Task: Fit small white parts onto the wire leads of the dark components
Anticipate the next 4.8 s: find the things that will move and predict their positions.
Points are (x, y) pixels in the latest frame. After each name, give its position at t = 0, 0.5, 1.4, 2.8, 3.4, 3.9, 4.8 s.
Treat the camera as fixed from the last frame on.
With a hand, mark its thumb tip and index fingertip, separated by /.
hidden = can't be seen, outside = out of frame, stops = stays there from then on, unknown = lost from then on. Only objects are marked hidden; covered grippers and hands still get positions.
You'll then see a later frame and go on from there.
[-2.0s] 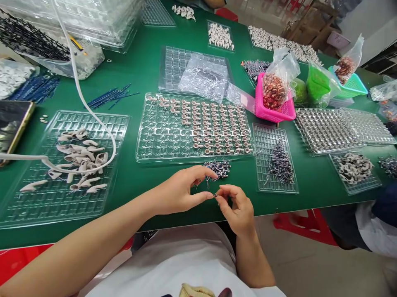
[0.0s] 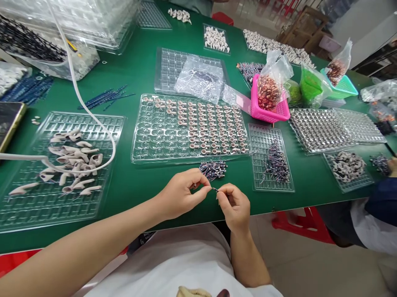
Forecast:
white plastic earbud shell: hidden hidden (208, 180) (209, 184) (210, 187) (211, 189) (213, 189)
left hand: (208, 187)/(208, 193) (206, 187)/(207, 193) (208, 183)/(215, 180) (207, 186)/(214, 184) (208, 188)/(217, 187) (208, 190)/(219, 187) (212, 193)/(217, 184)
right hand: (220, 193)/(218, 197) (224, 193)/(221, 196) (226, 192)/(224, 192) (219, 192)/(217, 193) stops

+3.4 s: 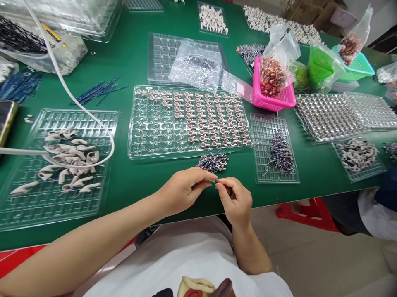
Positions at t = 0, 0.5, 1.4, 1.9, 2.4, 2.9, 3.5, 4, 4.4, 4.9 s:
white plastic earbud shell: (210, 181) (212, 183) (214, 183) (216, 181) (108, 142) hidden hidden hidden hidden hidden
white plastic earbud shell: hidden hidden hidden hidden hidden hidden (144, 88) (206, 155) (204, 169) (204, 173)
left hand: (208, 182)/(217, 181) (209, 184)/(219, 180) (212, 187)/(217, 178) (208, 182)/(212, 182) (96, 145)/(106, 144) (128, 105)/(129, 101) (144, 90)/(140, 93) (208, 159)/(209, 149) (210, 159)/(213, 158) (210, 161)/(215, 160)
right hand: (220, 186)/(217, 185) (219, 189)/(216, 185) (222, 187)/(219, 186) (223, 184)/(221, 187) (222, 186)/(219, 184) (220, 187)/(215, 186) (221, 187)/(215, 189) (231, 179)/(227, 177) (228, 176)/(223, 174) (231, 178)/(227, 176)

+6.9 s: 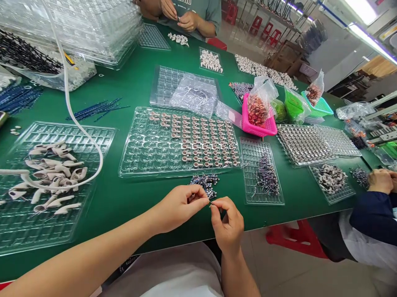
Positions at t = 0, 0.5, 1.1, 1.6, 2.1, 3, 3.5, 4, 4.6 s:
white plastic earbud shell: hidden hidden hidden (193, 187) (210, 195) (210, 195) (210, 195) (212, 197) (212, 198)
dark component with wire leads: (211, 203) (212, 201) (215, 201) (222, 197) (222, 199) (221, 199) (220, 200) (217, 201) (216, 202)
left hand: (210, 200)/(205, 208) (205, 200)/(205, 207) (205, 200)/(205, 207) (202, 190)/(204, 190) (208, 198)/(215, 193) (208, 197)/(216, 195) (207, 197)/(214, 193) (206, 200)/(215, 196) (205, 200)/(217, 196)
right hand: (215, 208)/(212, 207) (216, 207)/(213, 207) (222, 205)/(219, 205) (228, 201)/(225, 201) (227, 203)/(223, 203) (226, 203)/(222, 205) (223, 204)/(220, 206) (220, 206)/(217, 206) (219, 206)/(216, 207)

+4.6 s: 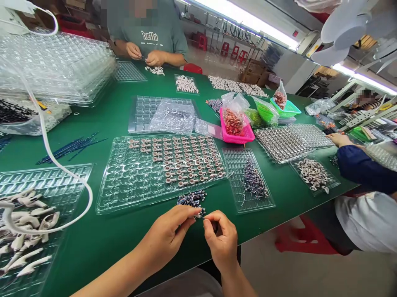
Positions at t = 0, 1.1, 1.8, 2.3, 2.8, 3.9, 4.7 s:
left hand: (191, 218)/(202, 212) (192, 221)/(205, 215) (194, 228)/(202, 218) unknown
right hand: (207, 222)/(205, 223) (205, 224)/(202, 219) (203, 225)/(201, 223) (196, 225)/(199, 217) (210, 218)/(206, 221) (204, 224)/(203, 227) (208, 220)/(208, 227)

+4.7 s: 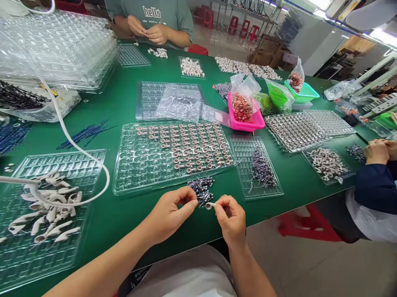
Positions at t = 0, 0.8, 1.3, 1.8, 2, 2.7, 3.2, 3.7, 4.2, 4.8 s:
white plastic earbud shell: (210, 205) (109, 186) hidden hidden hidden hidden hidden hidden hidden hidden
white plastic earbud shell: hidden hidden hidden (144, 131) (140, 127) (191, 194) (185, 188) hidden hidden hidden
dark component with wire leads: hidden hidden hidden hidden hidden hidden (209, 197) (210, 203) (208, 205) (206, 204)
left hand: (197, 200)/(193, 209) (102, 193)/(112, 190) (114, 154)/(116, 149) (144, 129)/(140, 127) (147, 132)/(145, 136) (193, 185)/(196, 184) (184, 192)/(190, 190) (204, 209)/(204, 200) (201, 207)/(206, 206) (202, 203)/(204, 207)
right hand: (217, 205)/(216, 211) (209, 211)/(210, 199) unknown

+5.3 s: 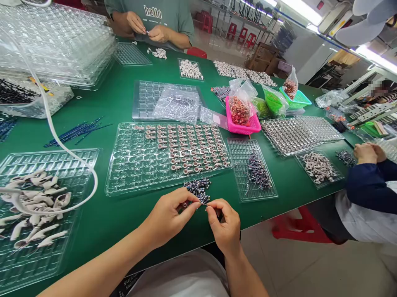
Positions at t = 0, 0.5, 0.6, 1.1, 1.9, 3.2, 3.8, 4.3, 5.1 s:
white plastic earbud shell: (185, 205) (185, 206) (185, 207) (184, 205) (193, 193) (198, 198) stops
dark component with wire leads: (205, 205) (203, 207) (203, 208) (203, 208) (214, 202) (212, 202) (211, 202) (209, 204) (207, 205)
left hand: (199, 202)/(199, 207) (200, 208)/(197, 215) (200, 209)/(195, 216) (200, 207)/(195, 214) (190, 196)/(198, 194) (200, 200)/(204, 195) (199, 201)/(203, 197) (199, 201)/(202, 197) (200, 203)/(205, 199)
right hand: (211, 208)/(207, 208) (209, 212)/(205, 209) (209, 212)/(205, 209) (210, 211)/(207, 213) (218, 205)/(215, 205) (218, 206)/(214, 208) (216, 207)/(213, 208) (215, 209)/(213, 209) (211, 209)/(210, 212)

